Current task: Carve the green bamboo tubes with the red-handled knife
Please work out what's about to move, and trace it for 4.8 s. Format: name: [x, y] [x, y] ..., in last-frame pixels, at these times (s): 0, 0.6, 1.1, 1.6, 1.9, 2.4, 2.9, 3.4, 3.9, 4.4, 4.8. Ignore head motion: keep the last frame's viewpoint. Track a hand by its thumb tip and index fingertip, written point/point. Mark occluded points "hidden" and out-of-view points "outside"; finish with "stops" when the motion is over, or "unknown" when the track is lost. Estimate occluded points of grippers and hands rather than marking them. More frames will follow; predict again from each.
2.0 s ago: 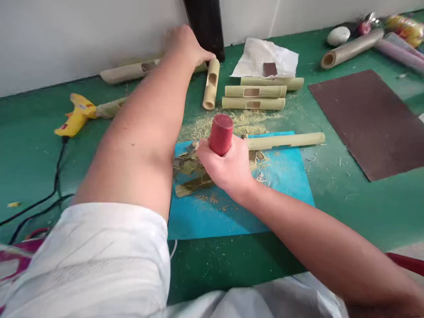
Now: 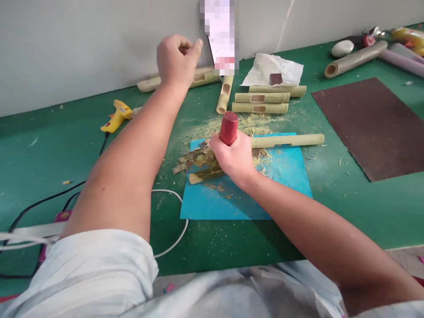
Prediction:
red-handled carving knife: [228, 134] [231, 134] [235, 135] [240, 133] [243, 134] [273, 127] [273, 126] [273, 126] [255, 142] [242, 145] [242, 144]
dark green bamboo tube: [209, 175] [217, 171] [221, 169] [220, 170] [220, 169] [218, 167] [214, 159] [214, 156] [216, 165] [219, 173] [220, 175]
left hand: [199, 52]/[193, 53] [216, 171]/[209, 161] [219, 176]/[219, 171] [221, 178]/[218, 171] [218, 177]/[215, 168] [200, 170]/[206, 163] [207, 175]/[205, 173] [205, 168]/[201, 156] [210, 173]/[212, 161] [216, 178]/[217, 168] [220, 181]/[218, 170]
right hand: [213, 138]/[226, 148] [213, 138]/[226, 147] [216, 136]/[225, 148] [221, 138]/[226, 148] [225, 133]/[229, 146] [257, 113]/[257, 135] [256, 118]/[259, 131] [259, 114]/[259, 132] [237, 125]/[236, 149] [215, 137]/[224, 153] [216, 138]/[226, 155]

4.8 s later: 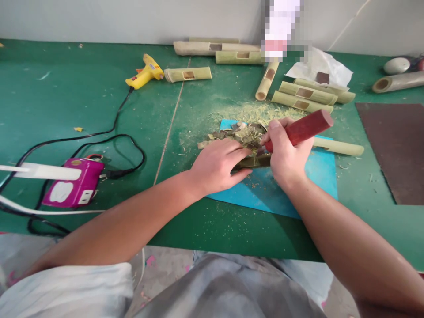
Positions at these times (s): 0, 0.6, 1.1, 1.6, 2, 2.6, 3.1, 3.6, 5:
red-handled carving knife: [298, 133] [300, 134] [294, 137] [266, 131] [267, 129] [277, 123] [260, 136] [286, 115] [269, 122]
left hand: [250, 168]/[249, 155] [248, 166]/[249, 158] [246, 165]/[250, 158] [245, 162]/[246, 157] [245, 165]/[241, 157] [244, 166]/[241, 158] [244, 160]/[245, 157] stops
right hand: [270, 120]/[271, 141] [273, 120]/[274, 141] [264, 124]/[268, 146] [245, 128]/[258, 144] [246, 126]/[262, 143] [251, 123]/[264, 140] [242, 132]/[256, 146] [262, 115]/[271, 131] [246, 123]/[262, 139]

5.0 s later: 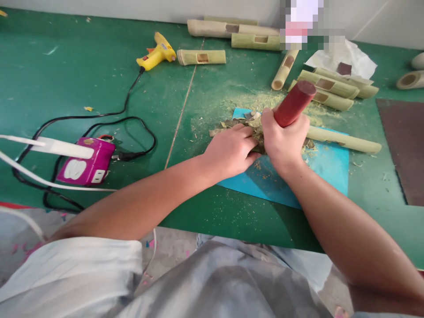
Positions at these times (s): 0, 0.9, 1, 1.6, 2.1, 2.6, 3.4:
red-handled carving knife: [289, 110] [302, 104] [303, 105] [301, 109] [293, 111] [303, 107] [301, 104]
right hand: [263, 111]/[280, 128] [274, 106]/[278, 122] [274, 104]/[279, 122] [273, 110]/[278, 126] [265, 112]/[280, 125] [277, 103]/[279, 121] [274, 108]/[281, 122]

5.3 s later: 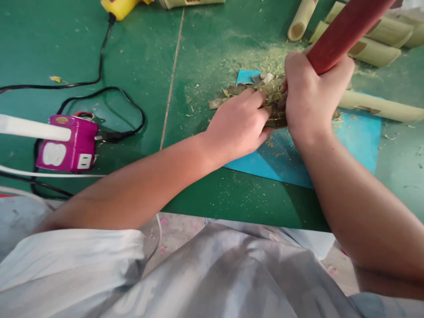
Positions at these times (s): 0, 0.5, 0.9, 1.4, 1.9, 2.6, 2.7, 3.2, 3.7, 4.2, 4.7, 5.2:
red-handled carving knife: [331, 49] [329, 55] [338, 56] [331, 52] [334, 51] [339, 47] [341, 48] [329, 52] [324, 53] [332, 52] stops
right hand: [287, 64]/[306, 75] [292, 64]/[304, 77] [304, 55]/[313, 77] [295, 61]/[305, 80] [302, 51]/[306, 76] [298, 61]/[304, 79] [301, 60]/[310, 78] [293, 64]/[303, 78] [289, 64]/[298, 78] [298, 58]/[310, 74] stops

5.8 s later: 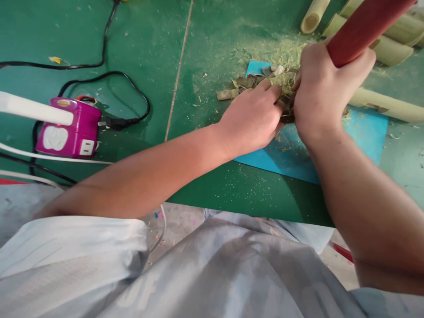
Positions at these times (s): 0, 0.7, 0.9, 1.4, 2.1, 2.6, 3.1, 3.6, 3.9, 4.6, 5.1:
red-handled carving knife: [346, 46] [347, 44] [343, 46] [348, 44] [349, 41] [357, 38] [352, 41] [346, 40] [345, 43] [350, 42] [350, 40]
right hand: [306, 54]/[325, 71] [309, 55]/[326, 68] [307, 54]/[319, 68] [312, 47]/[322, 65] [311, 53]/[325, 66] [313, 49]/[323, 65] [315, 47]/[323, 66] [309, 54]/[323, 66] [306, 56]/[327, 69] [312, 54]/[324, 68] [311, 54]/[322, 67]

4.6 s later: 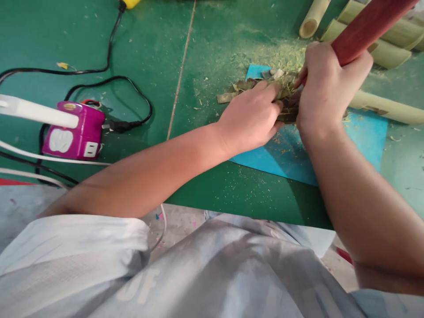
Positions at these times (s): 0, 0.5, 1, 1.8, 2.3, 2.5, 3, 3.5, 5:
red-handled carving knife: [346, 48] [345, 46] [355, 53] [375, 66] [374, 58] [364, 55] [369, 51] [375, 65] [348, 52]
dark green bamboo tube: [284, 114] [283, 116] [285, 117] [288, 121] [284, 119] [279, 119] [276, 119] [281, 120] [273, 119]
left hand: [277, 122]/[275, 115] [277, 123]/[274, 116] [276, 125]/[274, 119] [283, 128]/[276, 125] [283, 125]/[277, 120] stops

